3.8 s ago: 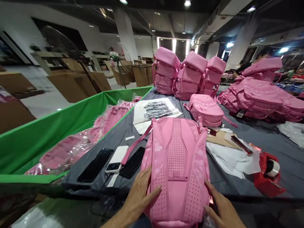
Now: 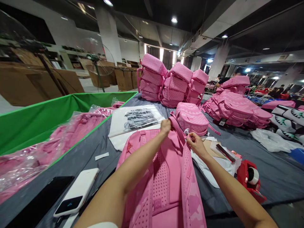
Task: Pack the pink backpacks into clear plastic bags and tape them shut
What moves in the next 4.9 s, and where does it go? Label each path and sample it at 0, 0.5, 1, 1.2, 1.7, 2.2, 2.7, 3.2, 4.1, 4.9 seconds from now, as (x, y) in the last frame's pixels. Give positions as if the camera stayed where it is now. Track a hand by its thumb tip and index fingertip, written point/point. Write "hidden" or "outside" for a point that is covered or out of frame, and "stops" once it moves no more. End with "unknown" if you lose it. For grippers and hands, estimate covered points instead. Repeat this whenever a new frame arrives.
pink backpack: (161, 181) (159, 179) (155, 183) (154, 192) (153, 193) (155, 178) (159, 191) (160, 194) (163, 180) (159, 170)
right hand: (185, 137)/(188, 139) (183, 140)/(185, 140) (193, 142)/(197, 143) (191, 137)/(197, 143) (171, 125)/(175, 120) (161, 139)/(162, 129) (166, 147)/(166, 141) (164, 142)/(167, 140) (174, 139)/(172, 134) (158, 171)/(155, 160)

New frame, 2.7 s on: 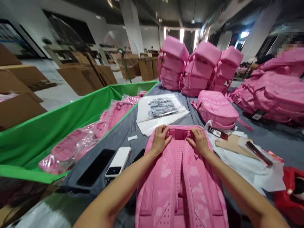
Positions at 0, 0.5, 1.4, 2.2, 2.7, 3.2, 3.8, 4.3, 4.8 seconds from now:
pink backpack: (180, 177) (180, 176) (182, 165) (180, 158) (180, 160) (180, 156) (180, 155) (177, 156) (177, 158)
left hand: (170, 136)/(170, 129) (175, 130)/(173, 129) (185, 138)/(185, 132) (192, 169)/(194, 154) (192, 179)/(193, 160) (191, 179)/(195, 158) (190, 177)/(192, 159) (187, 157)/(187, 144) (181, 154)/(185, 146)
right hand: (187, 137)/(188, 131) (185, 132)/(187, 130) (195, 130)/(193, 125) (179, 158)/(176, 148) (174, 132)/(173, 132) (167, 120)/(165, 121) (272, 173)/(281, 189) (193, 192)/(195, 182) (172, 187)/(173, 186)

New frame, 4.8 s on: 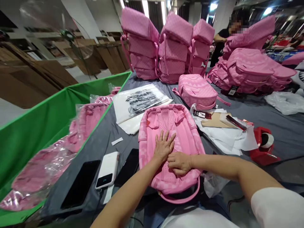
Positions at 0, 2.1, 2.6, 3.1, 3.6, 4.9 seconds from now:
pink backpack: (170, 147) (173, 140) (173, 147) stops
clear plastic bag: hidden (137, 99) (141, 98) (156, 103) (161, 105) (173, 136)
left hand: (173, 142)/(175, 134) (176, 132)/(173, 120) (161, 109)/(143, 104) (127, 111)/(128, 106) (140, 118)/(136, 122) (134, 156)/(129, 166)
right hand: (171, 172)/(171, 171) (143, 102)/(143, 104) (149, 88)/(151, 90) (180, 94)/(181, 94) (184, 96)/(185, 98) (212, 147)/(206, 139)

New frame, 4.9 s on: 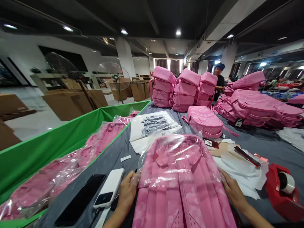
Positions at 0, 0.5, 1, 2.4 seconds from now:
clear plastic bag: (178, 160) (180, 168) (183, 176) (175, 167)

